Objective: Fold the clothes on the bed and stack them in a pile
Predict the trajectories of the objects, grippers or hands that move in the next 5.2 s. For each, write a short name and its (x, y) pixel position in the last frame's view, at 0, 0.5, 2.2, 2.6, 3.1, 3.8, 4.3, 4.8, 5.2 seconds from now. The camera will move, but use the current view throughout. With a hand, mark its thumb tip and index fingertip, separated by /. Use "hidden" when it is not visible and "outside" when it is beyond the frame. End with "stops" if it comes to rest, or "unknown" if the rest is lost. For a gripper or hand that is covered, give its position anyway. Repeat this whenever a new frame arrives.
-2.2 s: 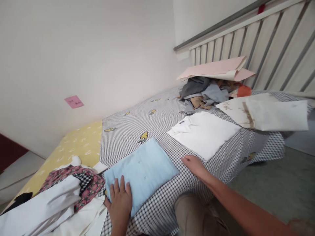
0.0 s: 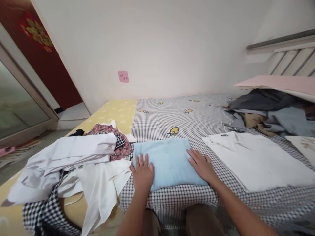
light blue collared shirt: (168, 163) (168, 163) (161, 131) (181, 160) (183, 169) (180, 171) (185, 171) (178, 172) (178, 172)
left hand: (150, 164)/(147, 155) (141, 168)/(138, 160) unknown
right hand: (190, 159)/(187, 152) (204, 156)/(199, 151) (168, 126)/(166, 123) (187, 162)/(185, 157) (189, 181)/(189, 173) (208, 161)/(205, 153) (206, 162)/(204, 155) stops

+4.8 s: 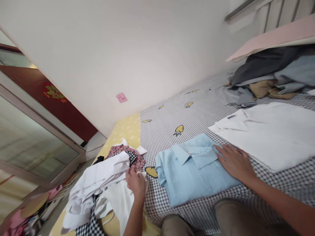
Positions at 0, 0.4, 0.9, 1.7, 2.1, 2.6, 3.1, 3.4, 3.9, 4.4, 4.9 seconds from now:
left hand: (138, 173)/(137, 166) (156, 167)/(155, 167) (151, 168)/(150, 160) (165, 167)/(166, 167) (169, 159)/(169, 166) (166, 159)/(172, 162) (170, 162)/(169, 161) (168, 163)/(168, 162) (168, 168)/(170, 165) (170, 169)/(171, 166) (171, 169)/(171, 166)
right hand: (218, 153)/(215, 146) (219, 153)/(216, 146) (218, 153)/(215, 146) (219, 153)/(217, 147) (219, 154)/(217, 147) (219, 154)/(216, 147) (218, 152)/(215, 146) (212, 142)/(208, 141) (193, 133)/(191, 129) (198, 140)/(203, 142) (205, 136)/(201, 131)

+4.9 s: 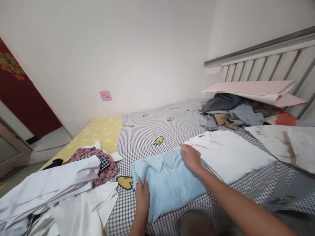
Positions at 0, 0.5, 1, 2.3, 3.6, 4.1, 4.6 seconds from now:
left hand: (147, 180)/(147, 176) (140, 172)/(144, 174) (134, 182)/(131, 176) (148, 178)/(142, 170) (144, 175)/(143, 171) (143, 173)/(145, 170) (132, 172)/(128, 166)
right hand: (182, 150)/(179, 145) (175, 163)/(173, 157) (174, 163)/(172, 157) (177, 167)/(176, 159) stops

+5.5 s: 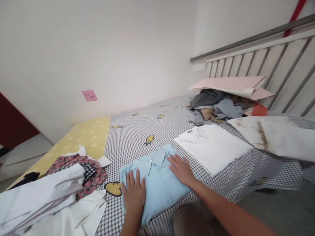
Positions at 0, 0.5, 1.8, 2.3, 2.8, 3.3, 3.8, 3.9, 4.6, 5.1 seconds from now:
right hand: (170, 166)/(167, 159) (189, 176)/(184, 166) (161, 165)/(159, 158) stops

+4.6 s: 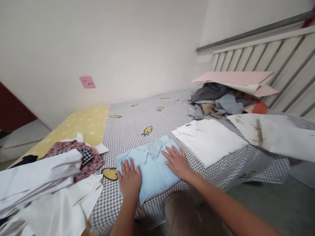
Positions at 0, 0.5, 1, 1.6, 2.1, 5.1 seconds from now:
left hand: (137, 168)/(131, 160) (136, 168)/(133, 161) (110, 212)/(112, 206) (117, 230)/(120, 224) (121, 231)/(124, 226) (129, 172)/(126, 168)
right hand: (167, 160)/(163, 151) (203, 190)/(197, 179) (173, 226)/(167, 225) (173, 201)/(174, 221) (168, 208)/(166, 221) (169, 151)/(167, 149)

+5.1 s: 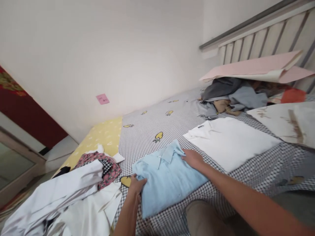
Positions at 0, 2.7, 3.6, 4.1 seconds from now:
light blue collared shirt: (167, 179) (217, 140) (223, 140) (223, 140)
left hand: (143, 180)/(140, 176) (155, 172)/(154, 169) stops
right hand: (181, 157)/(179, 154) (238, 142)/(241, 135) (194, 152)/(191, 142) (168, 166)/(167, 157)

